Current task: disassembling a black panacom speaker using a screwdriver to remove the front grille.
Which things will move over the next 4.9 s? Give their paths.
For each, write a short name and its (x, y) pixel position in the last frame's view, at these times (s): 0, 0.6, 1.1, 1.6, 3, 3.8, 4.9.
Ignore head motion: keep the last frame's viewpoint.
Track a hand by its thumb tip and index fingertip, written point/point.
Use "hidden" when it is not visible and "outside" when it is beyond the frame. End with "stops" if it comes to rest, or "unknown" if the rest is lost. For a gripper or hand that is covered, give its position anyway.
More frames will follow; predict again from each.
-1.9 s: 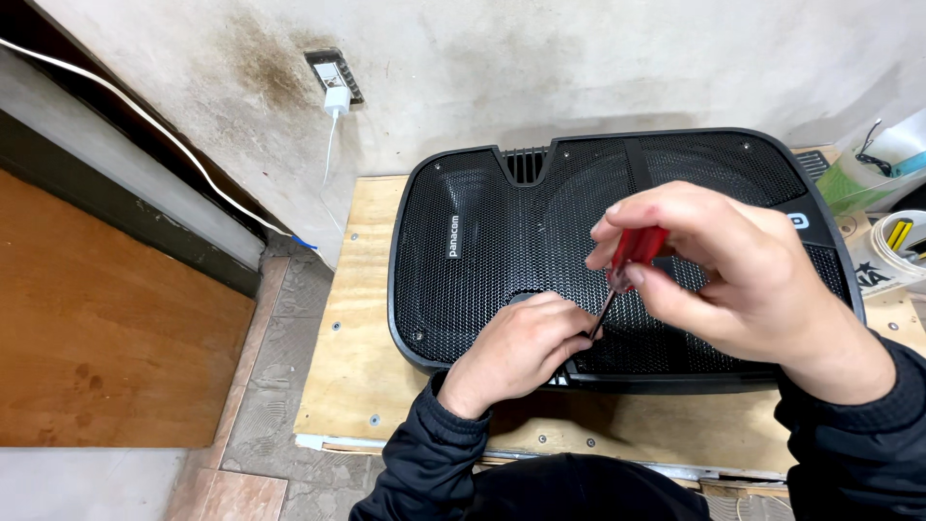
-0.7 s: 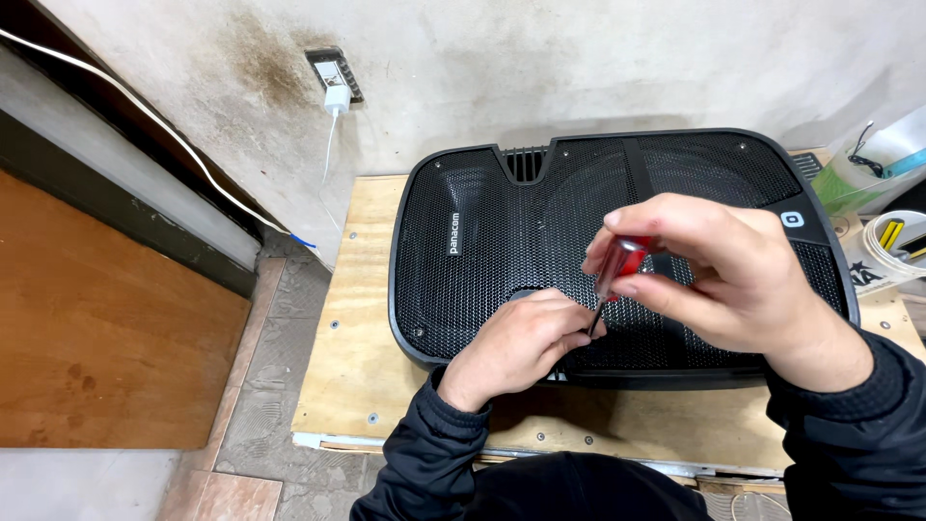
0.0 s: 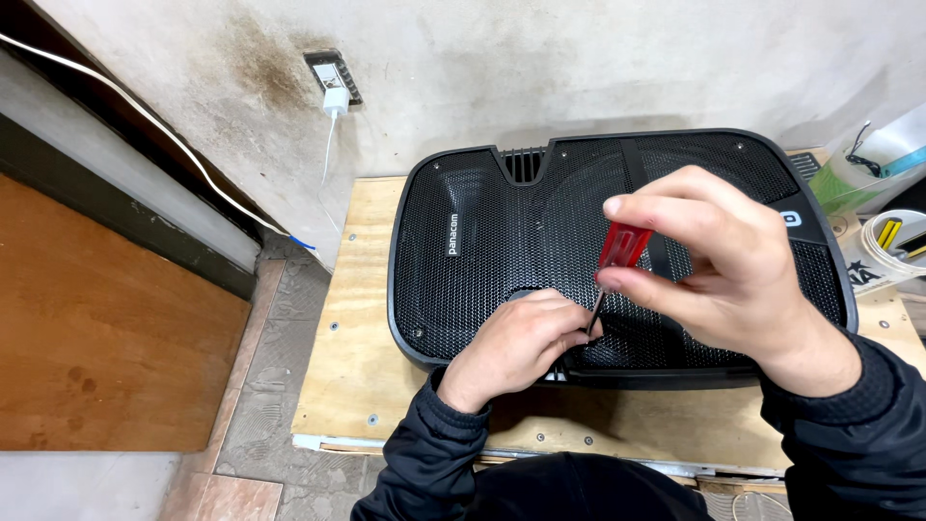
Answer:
red-handled screwdriver: (612, 269) (616, 264) (614, 270) (619, 272) (616, 264) (620, 254) (613, 241)
left hand: (592, 335)/(591, 334) (590, 333)/(598, 327) (592, 335)/(591, 336) (590, 334)/(601, 331) (589, 336)/(606, 318) (588, 336)/(600, 325) (597, 336)/(597, 334)
right hand: (597, 277)/(617, 206) (628, 259)/(618, 193) (603, 286)/(613, 219) (622, 276)/(620, 222) (637, 255)/(642, 203) (623, 237)/(637, 186) (625, 194)/(597, 161)

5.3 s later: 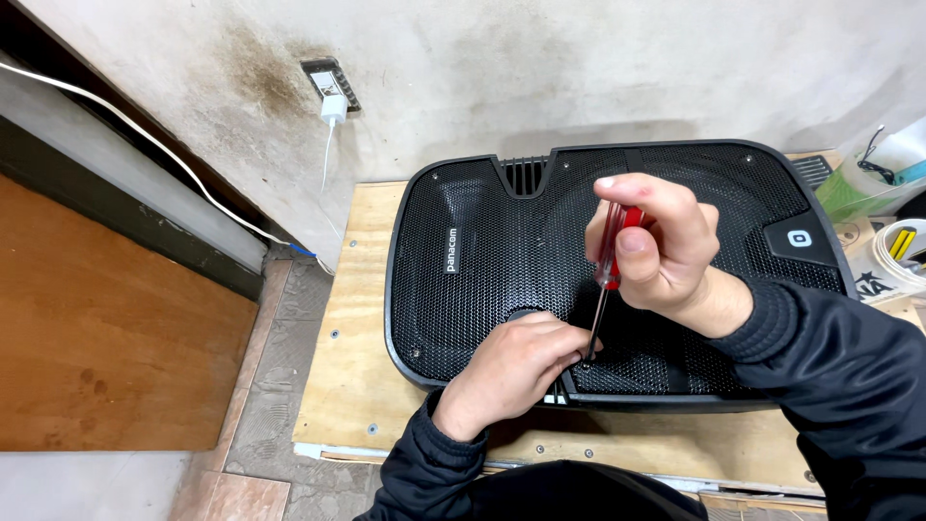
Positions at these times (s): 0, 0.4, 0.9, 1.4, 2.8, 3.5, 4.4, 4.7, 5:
red-handled screwdriver: (609, 269) (614, 277) (627, 289) (625, 296) (626, 299) (619, 296) (613, 287) (604, 279) (609, 287)
right hand: (626, 226)/(603, 189) (635, 242)/(610, 199) (665, 265)/(621, 217) (635, 292)/(652, 236) (664, 270)/(634, 230) (599, 300)/(618, 233) (604, 294)/(609, 221) (600, 287)/(603, 202) (615, 284)/(635, 213)

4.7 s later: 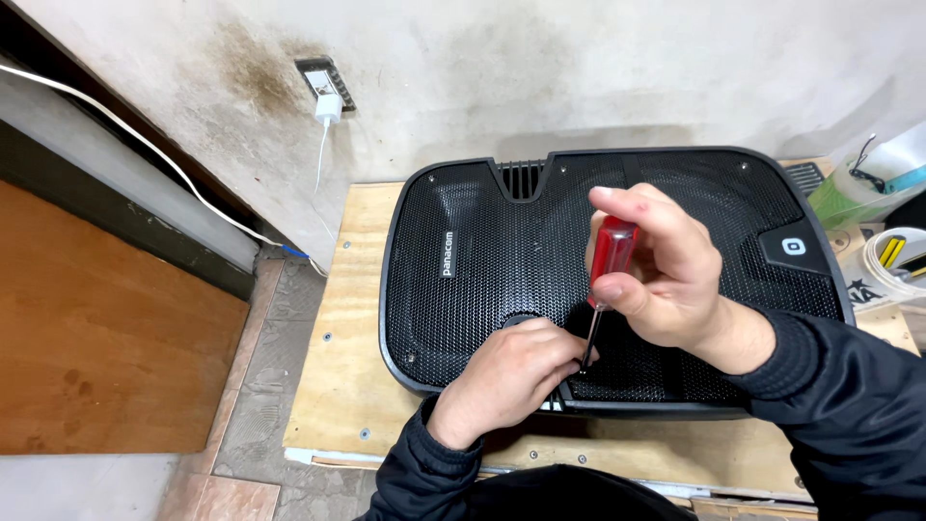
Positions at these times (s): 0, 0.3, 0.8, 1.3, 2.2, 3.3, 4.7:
red-handled screwdriver: (603, 285) (608, 293) (608, 296) (596, 292) (608, 296) (569, 305) (583, 287)
right hand: (599, 293)/(603, 208) (614, 290)/(635, 219) (611, 301)/(631, 230) (597, 304)/(619, 228) (592, 327)/(617, 236) (548, 338)/(562, 270) (566, 283)/(586, 216)

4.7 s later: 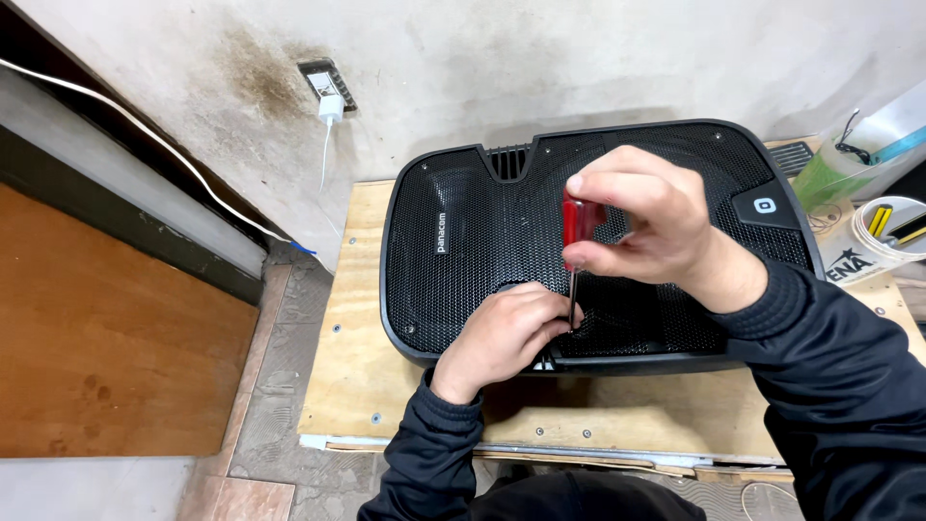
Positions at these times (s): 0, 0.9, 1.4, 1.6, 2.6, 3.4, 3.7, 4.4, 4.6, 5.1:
red-handled screwdriver: (576, 249) (598, 243) (607, 235) (609, 233) (603, 233) (602, 234) (601, 234) (615, 228) stops
right hand: (560, 247)/(576, 182) (612, 215)/(611, 159) (612, 212)/(629, 162) (594, 218)/(643, 158) (625, 204)/(624, 145) (626, 203)/(621, 143) (611, 214)/(622, 147) (612, 201)/(638, 135) (627, 195)/(634, 128) (621, 197)/(637, 115)

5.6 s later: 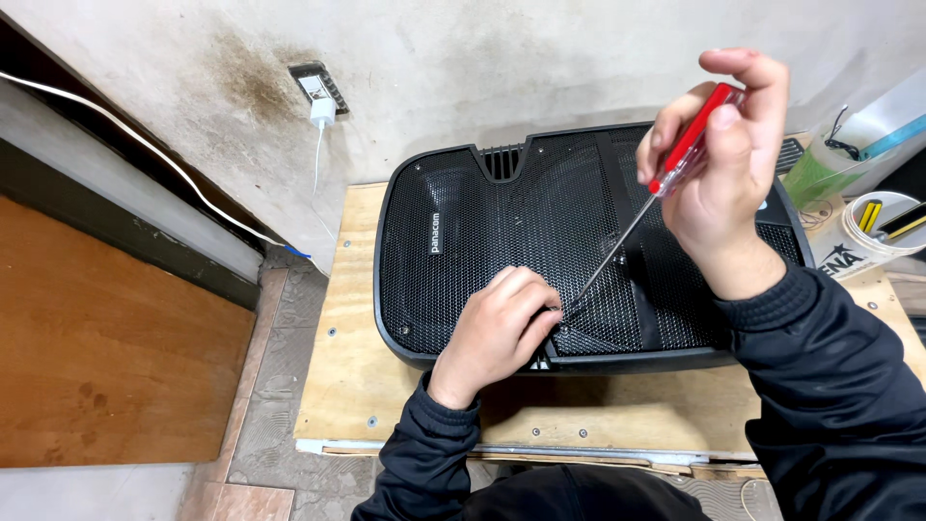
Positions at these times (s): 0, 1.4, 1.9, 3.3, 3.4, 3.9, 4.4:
red-handled screwdriver: (660, 184) (855, 333) outside outside outside outside outside
left hand: (563, 312)/(552, 310) (562, 404)/(563, 400) (549, 404)/(556, 399) (656, 390)/(659, 387) (720, 374)/(725, 371) (776, 315)/(798, 306) (779, 320)/(777, 311)
right hand: (717, 110)/(707, 71) outside outside unknown

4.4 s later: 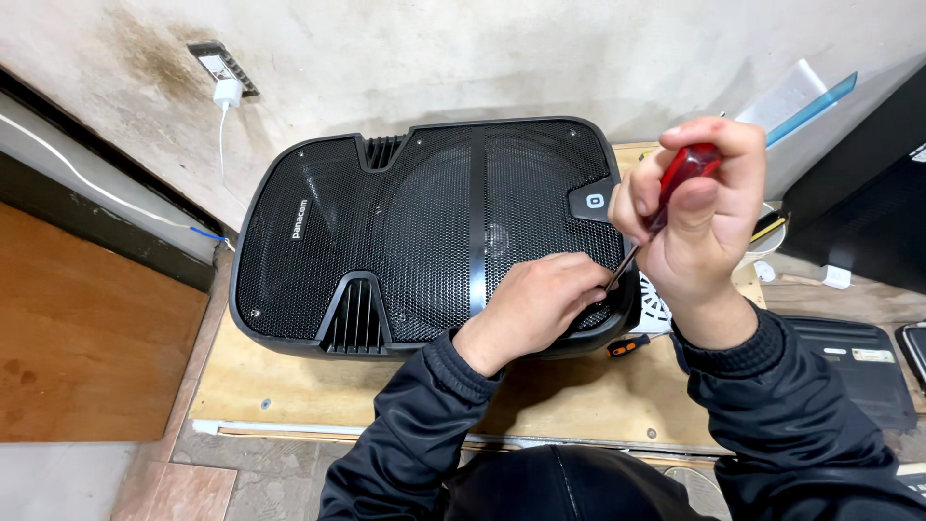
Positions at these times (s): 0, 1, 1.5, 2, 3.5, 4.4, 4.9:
red-handled screwdriver: (658, 217) (647, 226) (641, 228) (635, 229) (632, 235) (631, 227) (639, 226)
right hand: (703, 187)/(677, 147) (626, 184)/(677, 214) (620, 195)/(661, 167) (639, 190)/(638, 158) (642, 216)/(652, 177) (650, 196)/(651, 157) (638, 191)/(662, 153)

